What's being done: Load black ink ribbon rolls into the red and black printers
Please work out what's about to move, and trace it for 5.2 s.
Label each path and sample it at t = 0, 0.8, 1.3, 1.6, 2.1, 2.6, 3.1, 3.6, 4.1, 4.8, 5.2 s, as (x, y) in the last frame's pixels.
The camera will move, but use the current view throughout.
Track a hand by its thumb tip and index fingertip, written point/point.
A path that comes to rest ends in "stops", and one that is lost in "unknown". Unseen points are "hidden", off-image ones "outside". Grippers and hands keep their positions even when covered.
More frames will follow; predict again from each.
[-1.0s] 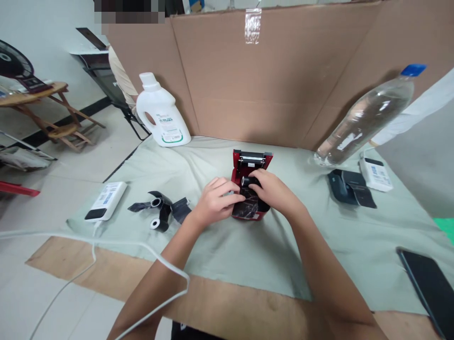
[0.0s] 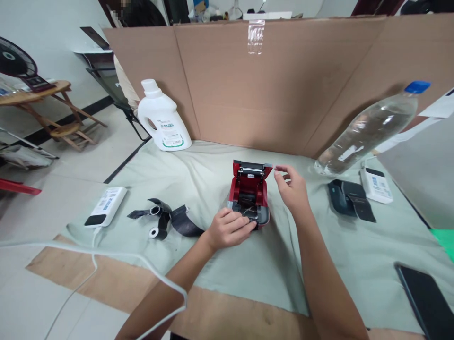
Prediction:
red printer with black lid: (250, 195) (249, 198) (249, 199) (239, 192) (174, 164) stops
small black printer: (345, 197) (345, 197) (345, 197) (345, 197) (345, 197) (345, 197) (347, 197) (298, 188) (248, 195) (251, 199) (250, 201)
left hand: (251, 227)/(256, 226) (248, 225)/(245, 207) (236, 209)/(234, 194) (225, 197)/(225, 183) (157, 163)/(164, 159) (155, 167)/(157, 158) (234, 232)/(244, 231) (248, 248)/(258, 244) (246, 251)/(250, 247) (233, 209)/(237, 206) (238, 193)/(240, 195)
right hand: (276, 172)/(272, 170) (265, 198)/(265, 183) (267, 202)/(265, 188) (242, 219)/(254, 185) (171, 174)/(180, 150) (186, 181)/(189, 161) (345, 197)/(356, 189) (289, 194)/(317, 176) (241, 199)/(263, 180) (265, 191)/(263, 182) (264, 195)/(260, 185)

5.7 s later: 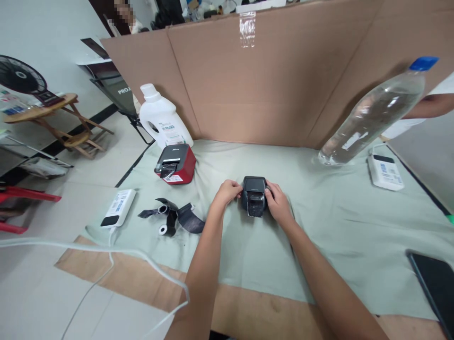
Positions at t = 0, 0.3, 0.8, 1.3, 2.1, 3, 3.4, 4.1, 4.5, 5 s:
black ink ribbon roll: hidden hidden hidden hidden hidden (255, 193) (255, 190) (224, 208) (206, 235) (208, 240)
left hand: (241, 191)/(241, 193) (241, 190)/(241, 194) (240, 190)/(241, 193) (241, 189)/(243, 191) (244, 187)/(242, 191) (244, 174)/(242, 175) (255, 188)/(256, 183) (224, 212)/(222, 206) (206, 242)/(204, 231) (180, 221)/(192, 205)
right hand: (266, 189)/(262, 180) (266, 189)/(262, 180) (266, 190)/(262, 180) (267, 190)/(262, 180) (267, 190)/(263, 180) (265, 192)/(264, 179) (266, 190)/(265, 179) (282, 185)/(278, 177) stops

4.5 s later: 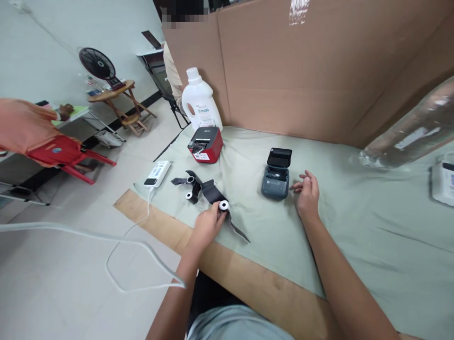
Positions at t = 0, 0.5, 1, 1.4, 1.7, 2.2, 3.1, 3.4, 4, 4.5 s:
black ink ribbon roll: (210, 190) (212, 189) (209, 193) (212, 186) (230, 169) (242, 174) (276, 172) (276, 172) (279, 170) (280, 173)
left hand: (222, 214)/(222, 206) (203, 192)/(215, 182) (195, 190)/(209, 187) (210, 185)/(216, 179) (231, 171)/(230, 158) (243, 178)/(245, 174) (270, 173)/(278, 168) (273, 169)/(282, 165) (275, 169)/(282, 163) (276, 172)/(286, 167)

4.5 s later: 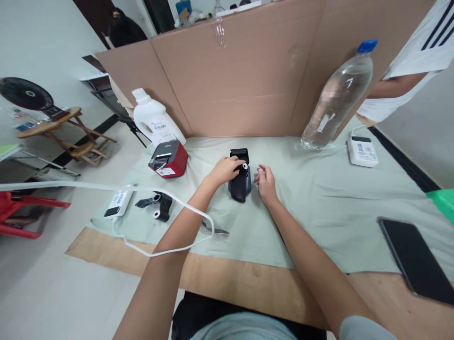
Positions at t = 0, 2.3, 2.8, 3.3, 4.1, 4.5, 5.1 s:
black ink ribbon roll: (242, 170) (240, 179) (238, 180) (240, 179) (239, 186) hidden hidden
left hand: (237, 170)/(245, 163) (232, 179)/(239, 178) (235, 192)/(233, 179) (240, 194)/(233, 174) (236, 205)/(239, 184) (236, 206)/(239, 185) (214, 198)/(219, 193)

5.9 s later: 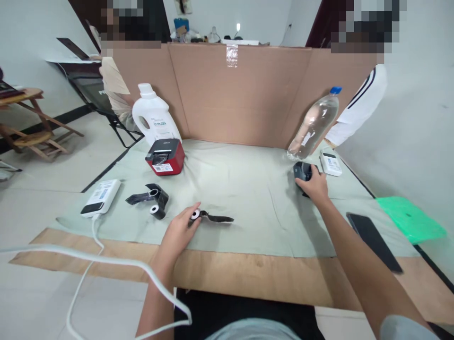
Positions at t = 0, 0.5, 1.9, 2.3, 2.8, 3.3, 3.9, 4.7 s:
red printer with black lid: (165, 157) (165, 157) (210, 148) (238, 172) stops
black ink ribbon roll: (196, 216) (179, 210) stops
left hand: (198, 218)/(201, 204) (182, 211)/(179, 203) unknown
right hand: (295, 179)/(311, 166) (299, 176)/(315, 165) (209, 164)/(215, 150) (237, 187)/(245, 172) stops

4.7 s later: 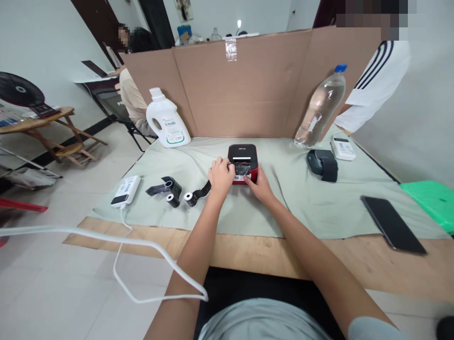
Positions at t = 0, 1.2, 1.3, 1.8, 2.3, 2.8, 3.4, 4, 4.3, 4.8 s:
red printer with black lid: (243, 164) (238, 162) (238, 162) (235, 166) (233, 157) (232, 157) (231, 158) (229, 159) (229, 159) (233, 159)
black ink ribbon roll: hidden (243, 163) (244, 161) (226, 146) (185, 169) (185, 173) (180, 175) (185, 182) stops
black ink ribbon roll: (190, 198) (190, 198) (190, 198) (190, 198) (190, 198) (190, 198) (190, 198) (190, 198) (190, 198) (190, 181)
right hand: (244, 177)/(251, 162) (245, 156)/(242, 159) (243, 160)/(241, 161) (226, 148)/(226, 144) (193, 169)/(183, 168) (194, 172)/(182, 171) (185, 176)/(178, 172) (190, 182)/(182, 180) (189, 181)/(182, 178) (189, 184)/(191, 182)

